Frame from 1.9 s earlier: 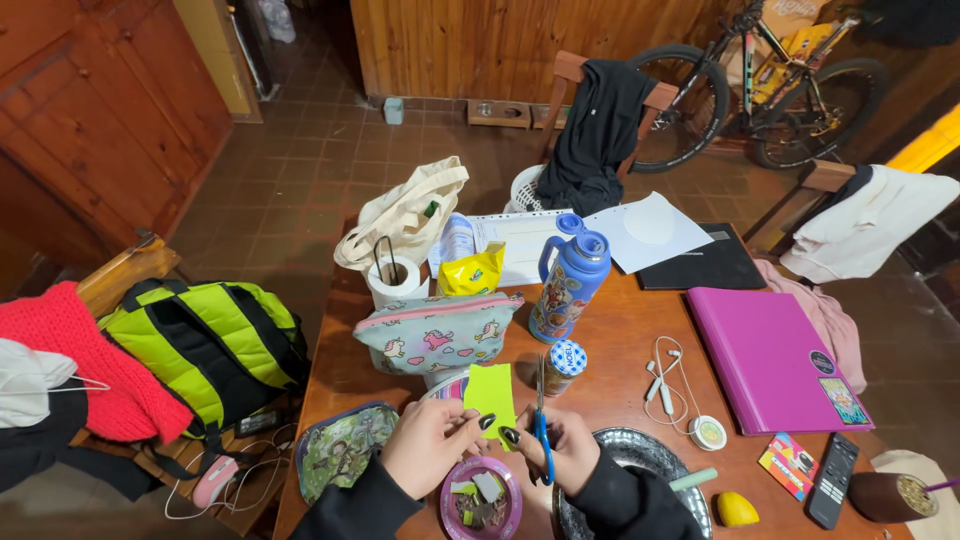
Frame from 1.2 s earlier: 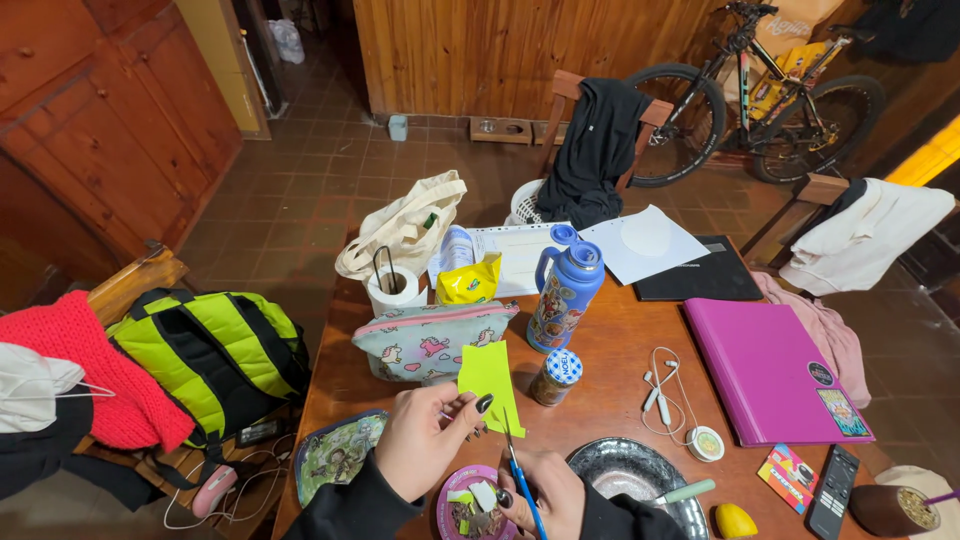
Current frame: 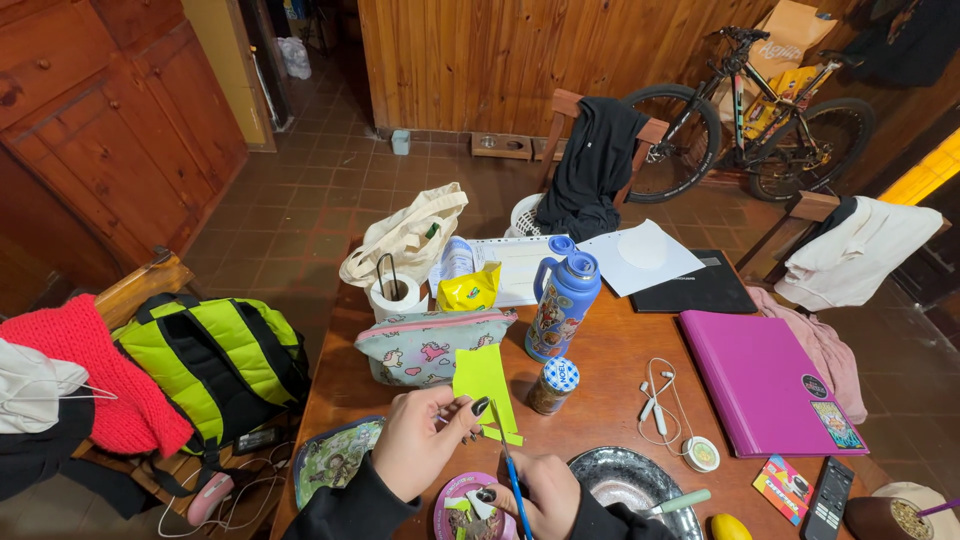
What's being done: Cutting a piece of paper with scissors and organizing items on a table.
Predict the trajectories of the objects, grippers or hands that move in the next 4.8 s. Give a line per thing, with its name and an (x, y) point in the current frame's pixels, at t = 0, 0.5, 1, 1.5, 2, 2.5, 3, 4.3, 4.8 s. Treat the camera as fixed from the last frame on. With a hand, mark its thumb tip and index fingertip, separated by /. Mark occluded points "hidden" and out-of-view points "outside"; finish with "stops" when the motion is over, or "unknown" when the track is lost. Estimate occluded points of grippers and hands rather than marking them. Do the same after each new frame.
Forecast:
blue-handled scissors: (509, 461) (509, 462) (514, 458) (515, 454) (515, 451) (516, 458) (517, 459) (543, 457) (546, 456)
lime green paper sheet: (482, 384) (488, 395) (493, 401) (493, 403) (492, 404) (497, 413) (499, 420) (498, 456) (495, 372)
left hand: (472, 408)/(474, 409) (477, 421)/(478, 425) (483, 426)/(486, 429) (486, 430)/(487, 437) (486, 416)/(485, 407) (488, 414)/(490, 413) (492, 420)/(493, 421) (485, 461)/(486, 473) (474, 395)/(478, 401)
right hand: (485, 494)/(512, 487) (486, 494)/(512, 483) (490, 494)/(514, 487) (492, 487)/(517, 486) (492, 487)/(519, 479) (492, 490)/(509, 478) (492, 488)/(507, 475) (538, 446)/(530, 436) (528, 475)/(523, 470)

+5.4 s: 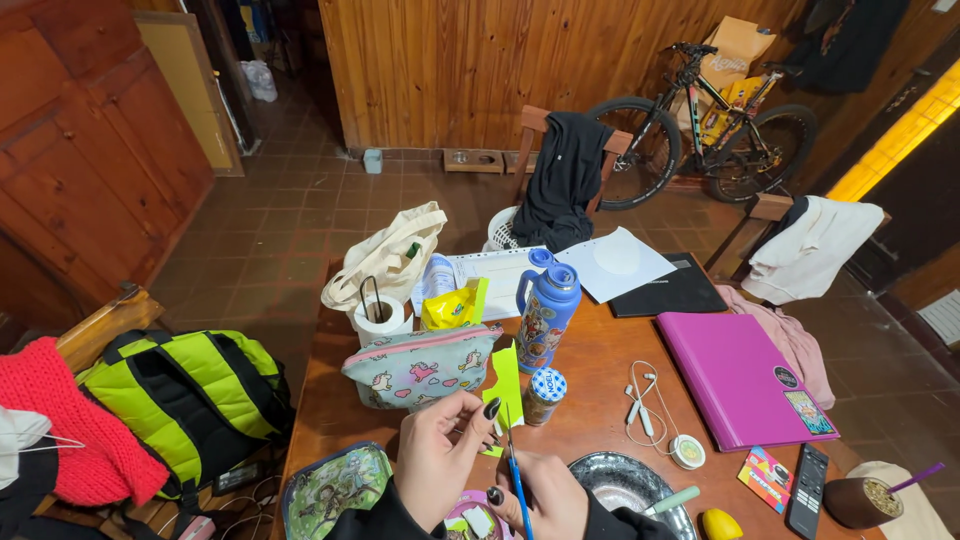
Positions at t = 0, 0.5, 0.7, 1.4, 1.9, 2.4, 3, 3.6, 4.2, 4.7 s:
blue-handled scissors: (513, 462) (512, 463) (514, 461) (520, 455) (523, 450) (521, 459) (522, 465) (522, 460) (523, 439) (518, 436)
lime green paper sheet: (502, 388) (501, 388) (502, 389) (510, 398) (512, 404) (508, 413) (508, 421) (504, 424) (481, 416) (486, 458)
left hand: (490, 411)/(488, 423) (486, 414)/(484, 423) (486, 413)/(486, 423) (497, 420)/(496, 430) (499, 429)/(497, 438) (492, 393)/(488, 399) (496, 403)/(488, 408) (494, 401)/(491, 412) (471, 391)/(471, 391) (485, 430)/(484, 423)
right hand: (490, 496)/(512, 493) (485, 496)/(513, 492) (487, 494)/(517, 491) (495, 485)/(518, 486) (497, 477)/(514, 476) (497, 488)/(519, 486) (496, 487)/(505, 476) (493, 477)/(515, 478) (506, 443)/(518, 461) (500, 456)/(498, 434)

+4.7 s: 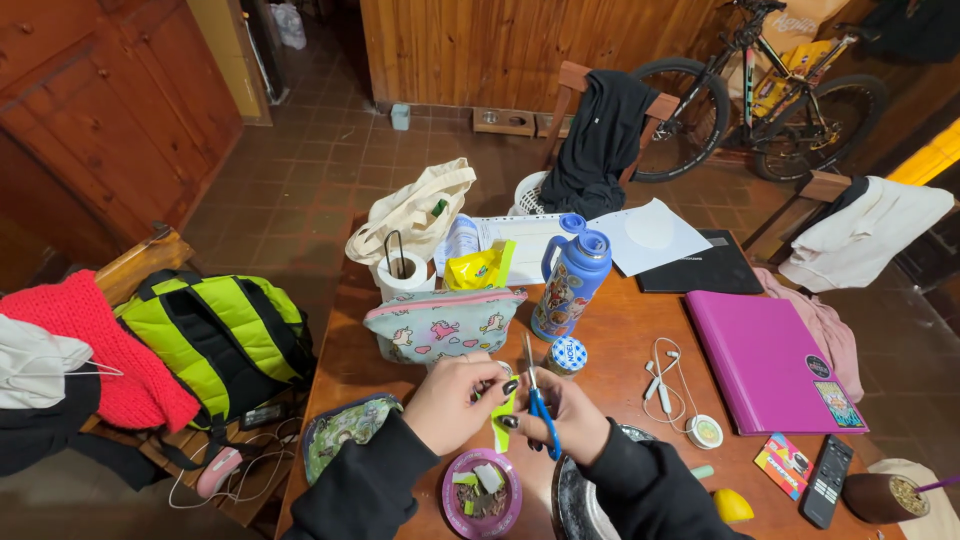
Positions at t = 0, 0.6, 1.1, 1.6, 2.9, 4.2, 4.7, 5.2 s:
blue-handled scissors: (535, 397) (553, 477) (524, 408) (542, 428) outside outside (507, 517) (536, 491)
lime green paper sheet: (502, 415) (490, 488) (491, 486) hidden hidden hidden hidden hidden
lime green paper strip: (529, 366) (529, 366) (538, 401) (546, 436) (476, 537) (452, 529) (471, 525) outside
left hand: (503, 388)/(503, 382) (483, 480)/(488, 474) (465, 478)/(471, 468) (513, 451)/(514, 423) (478, 500)/(483, 495) (473, 500)/(476, 497) (482, 504)/(494, 481) (462, 502)/(469, 493)
right hand: (516, 415)/(515, 394) (534, 481)/(543, 463) (529, 409)/(525, 394) (517, 439)/(527, 430) outside outside (477, 533)/(481, 510) (503, 502)/(508, 494)

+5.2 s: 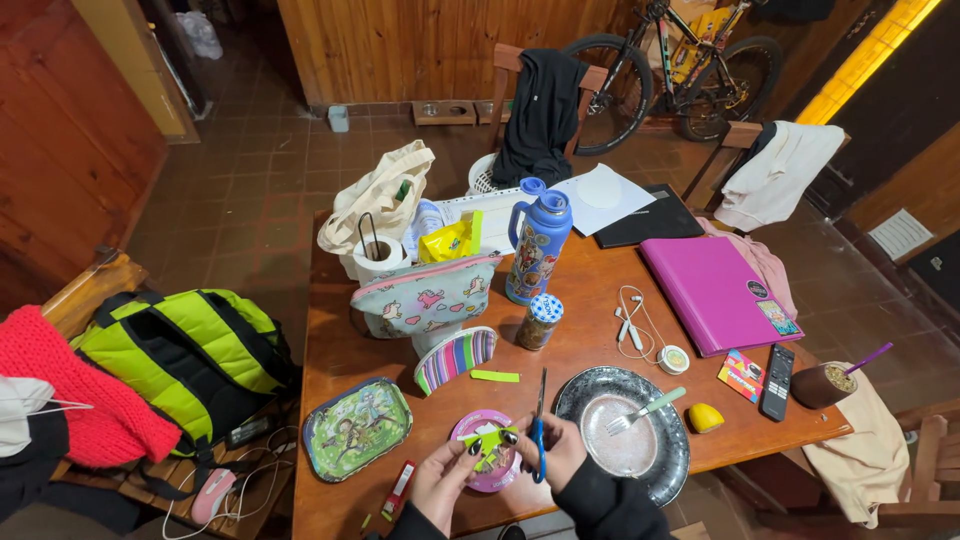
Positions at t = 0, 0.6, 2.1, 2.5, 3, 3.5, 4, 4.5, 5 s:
blue-handled scissors: (538, 426) (553, 415) (519, 475) (522, 475) (523, 478) (523, 476) (521, 475) (518, 474) (511, 470)
left hand: (472, 453)/(476, 446) (461, 433)/(471, 430) (477, 433)/(471, 437) stops
right hand: (511, 441)/(513, 435) (526, 425)/(525, 431) (495, 499)/(508, 496) (497, 498)/(507, 495) (498, 501)/(510, 498) (498, 499)/(510, 498) (497, 500)/(509, 494) (497, 498)/(508, 494) (488, 494)/(502, 495)

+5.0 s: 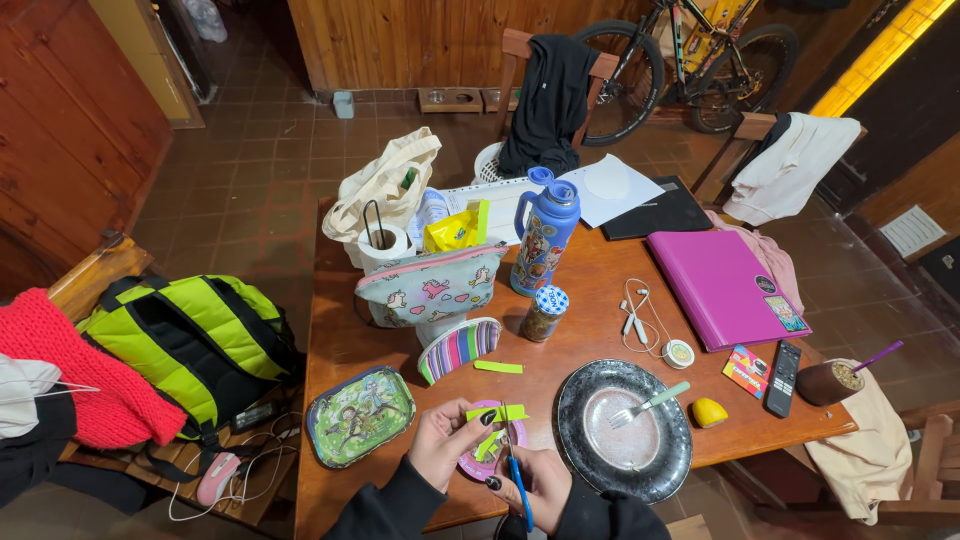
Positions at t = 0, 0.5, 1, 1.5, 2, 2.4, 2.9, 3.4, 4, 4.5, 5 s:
blue-handled scissors: (511, 457) (509, 462) (494, 482) (516, 439) (509, 342) (516, 356) (516, 354) (529, 366) (509, 363) (553, 363) (542, 471)
lime green paper strip: (494, 413) (490, 416) (467, 439) hidden hidden hidden hidden hidden hidden hidden hidden
lime green paper strip: (498, 366) (498, 366) (498, 366) (498, 366) (498, 366) (499, 364) (501, 361) (502, 358) (482, 369) (517, 390) (463, 429)
small striped pouch: (459, 348) (459, 348) (459, 348) (470, 334) (481, 331) (483, 344) (479, 345) (479, 326) (466, 337) stops
left hand: (481, 422)/(482, 422) (479, 424)/(477, 425) (469, 447)/(473, 442) (452, 377)/(454, 371) (465, 379)/(467, 374) (465, 353)/(467, 344) (456, 359)/(457, 344) (456, 352)/(448, 341) (482, 384)/(474, 383) (506, 394)/(517, 404) (477, 426)/(485, 431)
right hand: (488, 481)/(503, 482) (483, 486)/(503, 484) (472, 493)/(488, 506) (500, 451)/(498, 453) (496, 343)/(497, 325) (505, 364)/(504, 349) (509, 361)/(506, 346) (524, 362)/(520, 349) (495, 375)/(505, 359) (533, 377)/(545, 361) (523, 474)/(520, 464)

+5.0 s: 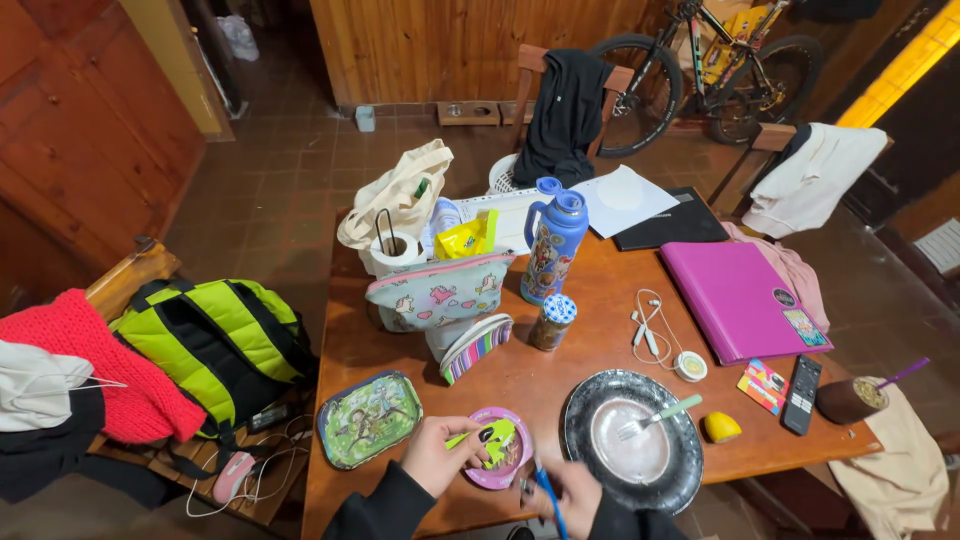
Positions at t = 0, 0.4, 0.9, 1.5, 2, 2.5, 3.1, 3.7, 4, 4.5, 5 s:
blue-handled scissors: (545, 482) (517, 494) (513, 495) (508, 481) (506, 477) (503, 471) (499, 467) (514, 447) (522, 426) (534, 431) (504, 464)
lime green paper strip: (466, 436) (471, 450) (469, 452) (482, 451) (483, 452) (482, 451) (478, 444) (465, 413) (483, 434) (482, 411) (491, 410)
left hand: (480, 434)/(488, 439) (481, 450)/(487, 457) (480, 452)/(487, 457) (471, 448)/(475, 458) (474, 456)/(481, 460) (474, 453)/(481, 459) (471, 449)/(477, 455) (454, 422)/(470, 414) (465, 438)/(481, 417) (462, 419)/(470, 414) (472, 417)/(473, 416)
right hand: (525, 484)/(523, 474) (495, 516)/(505, 510) (488, 515)/(508, 514) (497, 488)/(493, 506) (490, 486)/(487, 489) (488, 480)/(484, 483) (484, 475)/(481, 468) (500, 453)/(485, 444) (503, 437)/(498, 421) (511, 445)/(511, 432) (485, 482)/(493, 482)

